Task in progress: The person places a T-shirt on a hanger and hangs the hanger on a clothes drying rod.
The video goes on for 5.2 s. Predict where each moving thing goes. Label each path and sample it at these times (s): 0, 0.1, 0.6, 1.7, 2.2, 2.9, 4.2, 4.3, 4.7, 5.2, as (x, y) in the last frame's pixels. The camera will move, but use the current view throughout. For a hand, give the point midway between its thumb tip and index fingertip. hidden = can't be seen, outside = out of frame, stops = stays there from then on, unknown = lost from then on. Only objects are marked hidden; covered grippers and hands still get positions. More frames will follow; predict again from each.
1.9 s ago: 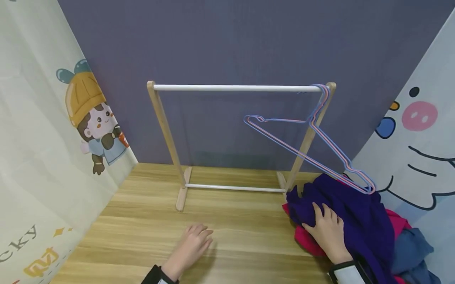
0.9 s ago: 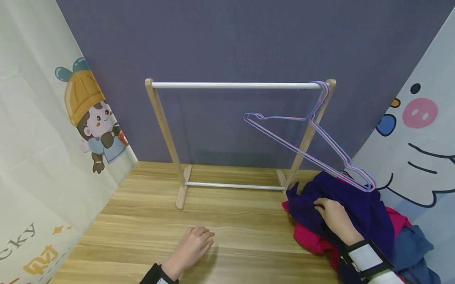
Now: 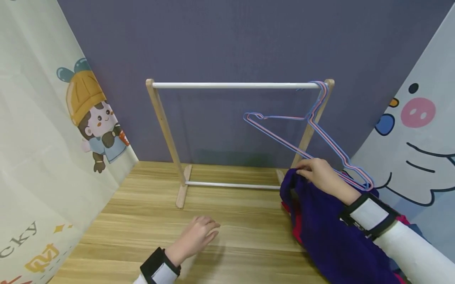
purple T-shirt: (331, 229) (329, 228) (315, 225) (287, 225) (280, 220) (272, 206) (259, 214) (259, 214) (259, 216) (265, 207)
left hand: (220, 232) (222, 229) (233, 198) (245, 168) (240, 164) (211, 163) (212, 182) (214, 181) (222, 174) (226, 174)
right hand: (299, 171) (298, 167) (287, 154) (259, 177) (276, 208) (290, 201) (267, 194) (266, 194) (263, 200) (252, 227)

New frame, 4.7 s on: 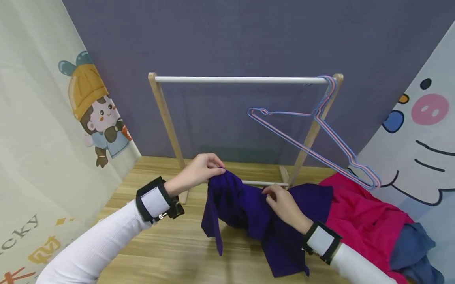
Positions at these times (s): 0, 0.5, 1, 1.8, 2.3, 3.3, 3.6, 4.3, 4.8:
purple T-shirt: (263, 215) (269, 206) (264, 209) (264, 210) (266, 217) stops
blue hanger: (314, 136) (314, 136) (314, 136) (314, 136) (314, 136) (314, 136) (314, 136) (316, 137) (309, 127)
left hand: (226, 171) (230, 171) (223, 171) (215, 197) (226, 202) (225, 200) (225, 200) (223, 192) (222, 191)
right hand: (267, 197) (255, 224) (272, 218) (301, 191) (298, 197) (321, 162) (339, 145) (342, 137) (342, 128)

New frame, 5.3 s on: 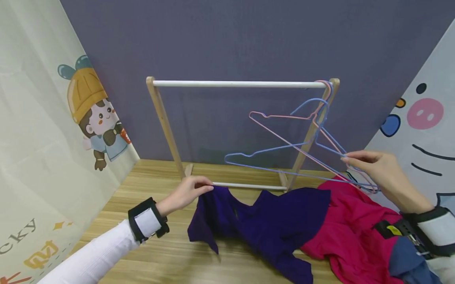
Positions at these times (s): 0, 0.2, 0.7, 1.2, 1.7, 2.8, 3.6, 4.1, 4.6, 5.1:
purple T-shirt: (264, 223) (265, 222) (265, 222) (267, 218) (267, 219) (255, 228) (252, 225) (249, 223) (247, 220) (245, 215)
blue hanger: (304, 159) (309, 172) (309, 186) (306, 187) (290, 187) (242, 192) (233, 184) (227, 179) (215, 178) (210, 184)
left hand: (215, 189) (213, 187) (213, 186) (218, 191) (227, 191) (234, 193) (229, 184) (223, 182) (212, 181) (206, 189)
right hand: (348, 158) (353, 170) (348, 186) (337, 187) (320, 188) (270, 198) (263, 209) (262, 221) (279, 220) (301, 208)

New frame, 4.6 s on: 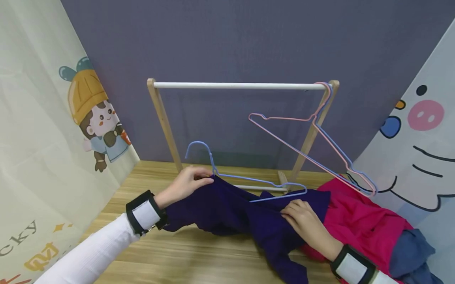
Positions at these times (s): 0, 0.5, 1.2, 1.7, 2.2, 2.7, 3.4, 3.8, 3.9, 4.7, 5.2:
purple T-shirt: (250, 216) (248, 212) (255, 210) (257, 214) (257, 212) (252, 206) (245, 217) (231, 218) (227, 216) (200, 208) (201, 213)
blue hanger: (218, 176) (212, 182) (231, 181) (238, 178) (241, 172) (240, 167) (226, 171) (211, 160) (204, 151) (182, 117) (179, 130)
left hand: (215, 179) (209, 187) (229, 181) (235, 178) (230, 176) (210, 172) (206, 159) (191, 143) (184, 144) (165, 172) (163, 178)
right hand: (282, 216) (303, 204) (284, 181) (275, 181) (282, 185) (285, 190) (266, 236) (239, 224) (230, 215) (189, 159) (184, 171)

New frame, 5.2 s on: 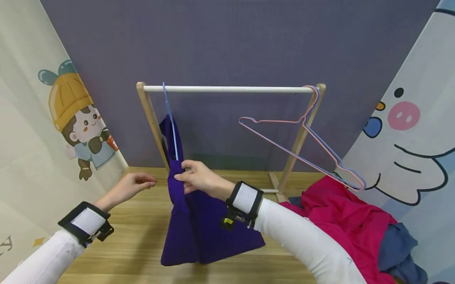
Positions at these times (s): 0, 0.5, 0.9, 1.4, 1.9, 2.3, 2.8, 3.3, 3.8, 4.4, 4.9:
purple T-shirt: (198, 216) (179, 201) stops
blue hanger: (173, 133) (163, 138) stops
bright pink T-shirt: (350, 219) (350, 219) (350, 219) (350, 219) (350, 219) (350, 219) (350, 219) (340, 218) (337, 227) (333, 221) (311, 195)
left hand: (154, 183) (152, 179) (160, 161) (215, 152) (275, 179) (281, 204) (266, 214) (250, 214) (244, 213) (241, 213) (245, 202)
right hand: (176, 175) (185, 179) (229, 186) (283, 211) (308, 237) (310, 243) (310, 240) (317, 231) (328, 208) (338, 176) (333, 144)

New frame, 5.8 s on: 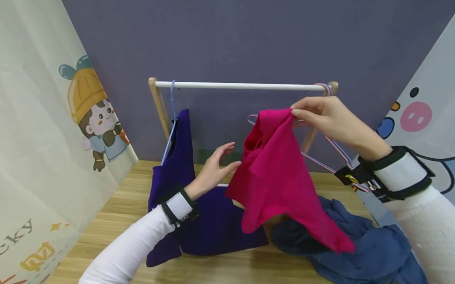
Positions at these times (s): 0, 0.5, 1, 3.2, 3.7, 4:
bright pink T-shirt: (281, 180) (273, 194) (276, 200) (276, 197) (279, 201) (276, 206)
left hand: (240, 155) (243, 165) (239, 167) (220, 159) (220, 163) (229, 167)
right hand: (294, 116) (284, 132) (290, 153) (317, 168) (320, 172) (318, 179)

